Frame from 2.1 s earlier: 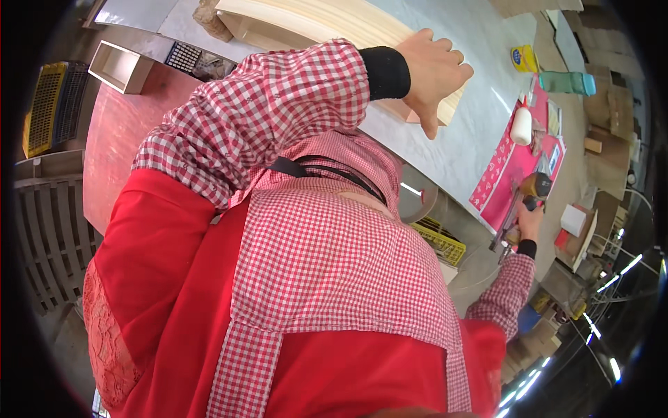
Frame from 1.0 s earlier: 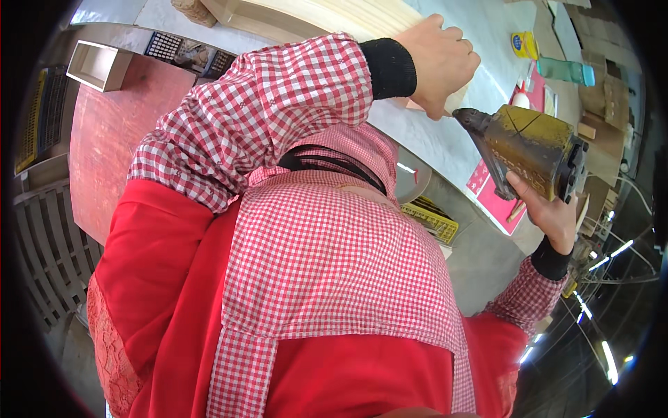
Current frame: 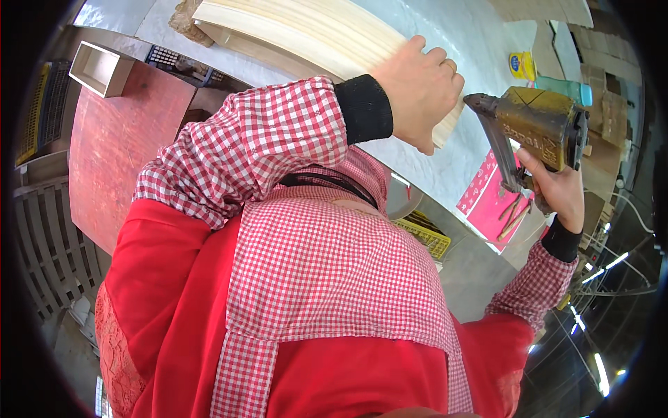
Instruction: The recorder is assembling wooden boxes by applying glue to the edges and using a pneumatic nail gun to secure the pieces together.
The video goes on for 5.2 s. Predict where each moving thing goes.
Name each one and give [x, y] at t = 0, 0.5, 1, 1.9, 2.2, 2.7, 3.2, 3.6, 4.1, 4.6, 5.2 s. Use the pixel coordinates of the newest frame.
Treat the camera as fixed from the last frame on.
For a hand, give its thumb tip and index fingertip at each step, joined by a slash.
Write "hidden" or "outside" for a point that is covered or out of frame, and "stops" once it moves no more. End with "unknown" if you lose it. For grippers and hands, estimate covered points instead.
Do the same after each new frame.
long wooden box frame: [324, 44] [353, 51] [438, 88] [440, 99] [439, 96] [440, 99] [441, 99] [444, 102] [444, 107] [444, 113] [453, 107]
yellow pneumatic nail gun: [532, 134] [537, 158] [541, 196] [545, 119] [539, 95] [528, 86] [533, 69] [528, 63] [525, 108] [525, 105] [572, 136]
left hand: [425, 134]/[436, 84] [378, 148]/[386, 135] [421, 132]/[426, 108] [405, 102]/[426, 35] [414, 100]/[428, 42] [412, 101]/[429, 45] [413, 104]/[432, 47] [412, 103]/[429, 48] [412, 108]/[422, 37] [404, 85]/[418, 42] [400, 83]/[411, 38]
right hand: [521, 154]/[528, 130] [528, 167]/[530, 168] [525, 219]/[537, 206] [531, 153]/[547, 124] [525, 129]/[535, 100] [516, 122]/[523, 95] [522, 92]/[529, 89] [518, 87]/[526, 87] [514, 149]/[519, 124] [512, 143]/[519, 121] [549, 157]/[556, 153]

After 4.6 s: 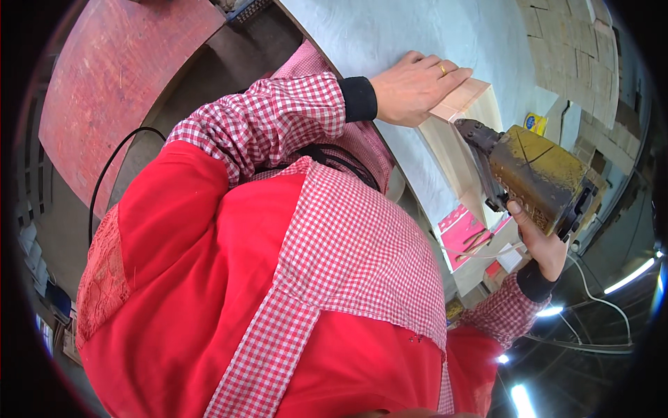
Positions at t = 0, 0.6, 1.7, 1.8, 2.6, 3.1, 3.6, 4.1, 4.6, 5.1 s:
long wooden box frame: [457, 146] [467, 143] [428, 136] [427, 137] [427, 134] [427, 134] [427, 134] [430, 132] [443, 141] [461, 139]
yellow pneumatic nail gun: [534, 180] [559, 218] [472, 212] [474, 215] stops
left hand: [432, 102]/[467, 72] [430, 99]/[462, 65] [408, 29]/[358, 15] [405, 25]/[354, 14] [382, 0]/[369, 14] [390, 4]/[380, 11] [376, 5]/[370, 11] [372, 5]/[371, 19] outside/[378, 15] outside
right hand: [508, 206]/[522, 189] [531, 226]/[537, 224] [456, 213]/[472, 218] [458, 214]/[474, 220] [445, 204]/[455, 201] [452, 204]/[458, 200] [447, 202]/[457, 201] [445, 203]/[457, 203] [443, 211]/[446, 189] [498, 208]/[488, 174]

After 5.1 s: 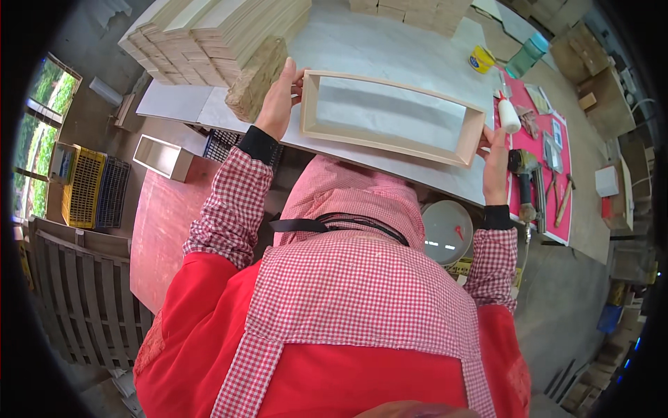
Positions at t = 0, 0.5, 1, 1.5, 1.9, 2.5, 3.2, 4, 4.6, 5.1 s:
white glue bottle with red nozzle: [508, 114] [508, 114] [508, 114] [508, 114] [510, 119] [402, 107] [371, 98] [380, 70] [444, 93] [491, 118]
left hand: [287, 62]/[312, 74] [295, 78]/[319, 85] [287, 106]/[311, 109] [292, 79]/[311, 93] [312, 98]/[313, 111] [398, 168]/[409, 148] [398, 172]/[413, 156] [397, 164]/[415, 150] [395, 168]/[411, 151] [390, 171]/[407, 151]
right hand: [504, 131]/[478, 123] [492, 140]/[472, 132] [485, 156]/[465, 146] [479, 123]/[470, 133] [504, 119]/[519, 123] [406, 110]/[420, 89] [374, 110]/[385, 75] [375, 76]/[396, 53] [443, 95]/[462, 78] [489, 118]/[507, 107]

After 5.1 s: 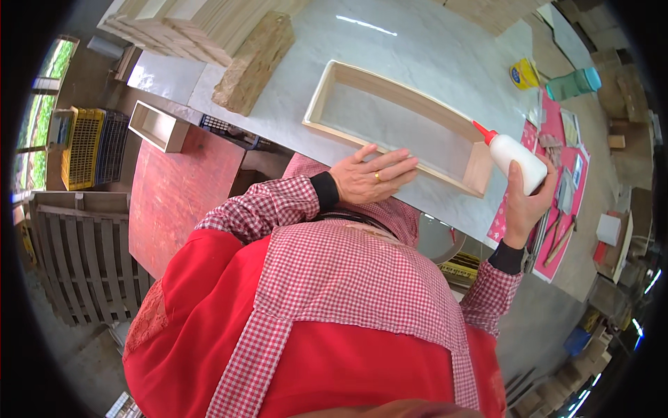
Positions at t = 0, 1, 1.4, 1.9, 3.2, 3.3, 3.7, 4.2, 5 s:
white glue bottle with red nozzle: [517, 162] [525, 215] [513, 222] [377, 133] [511, 223] [514, 227] [518, 236] [498, 181] [531, 147]
right hand: [513, 163]/[537, 156] [524, 216]/[547, 211] [517, 225]/[536, 216] [376, 139]/[404, 110] [515, 223]/[533, 215] [520, 227]/[535, 220] [524, 236]/[539, 229] [502, 186]/[523, 181] [535, 246]/[527, 248]

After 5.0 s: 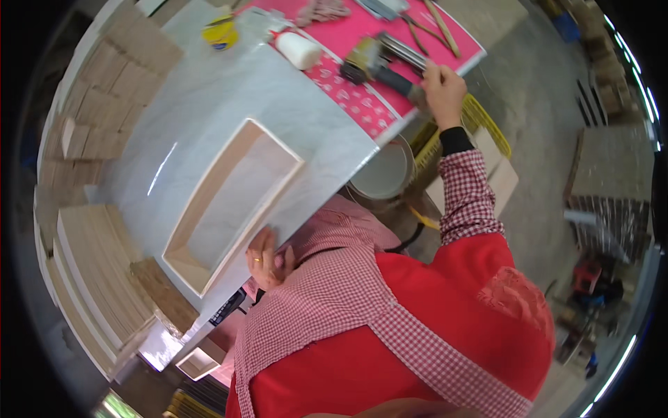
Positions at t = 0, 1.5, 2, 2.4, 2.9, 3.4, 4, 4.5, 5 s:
thin plywood panel: hidden [338, 23] [222, 202] [218, 226] [222, 224] [226, 217] [231, 209] stops
left hand: [289, 251]/[274, 236] [240, 268]/[229, 265] [218, 283]/[203, 284] [215, 288]/[205, 288] [216, 295]/[207, 294] unknown
right hand: [427, 69]/[428, 78] [404, 120]/[405, 48] [308, 150]/[223, 140] [302, 155]/[225, 140] [299, 168]/[228, 157] [332, 143]/[327, 135] [330, 161]/[330, 149] [319, 166]/[314, 140] [326, 154]/[328, 148]

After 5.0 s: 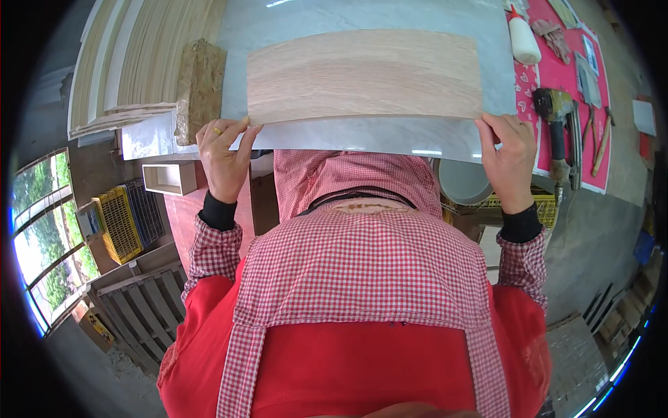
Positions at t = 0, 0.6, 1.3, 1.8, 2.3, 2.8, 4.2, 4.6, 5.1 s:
yellow pneumatic nail gun: [555, 115] [555, 115] [555, 115] [565, 111] [552, 153] [544, 155] [518, 127] [473, 120] [377, 120]
thin plywood panel: [365, 75] [383, 77] [357, 70] [355, 70] [353, 68] [355, 67] [349, 81] [337, 83] [319, 83]
left hand: [255, 128]/[248, 122] [345, 106]/[327, 64] [450, 111]/[438, 70] [453, 110]/[451, 65] [456, 106]/[457, 61] [457, 104]/[459, 60] [327, 114]/[307, 62] [308, 120]/[293, 70] [304, 125]/[289, 85]
right hand: [480, 123]/[486, 122] [480, 124]/[487, 127] [491, 123]/[496, 119] [563, 132]/[572, 127] [541, 178]/[544, 168] [524, 173]/[531, 173] [495, 161]/[508, 161] [456, 166]/[475, 152] [377, 166]/[399, 150]

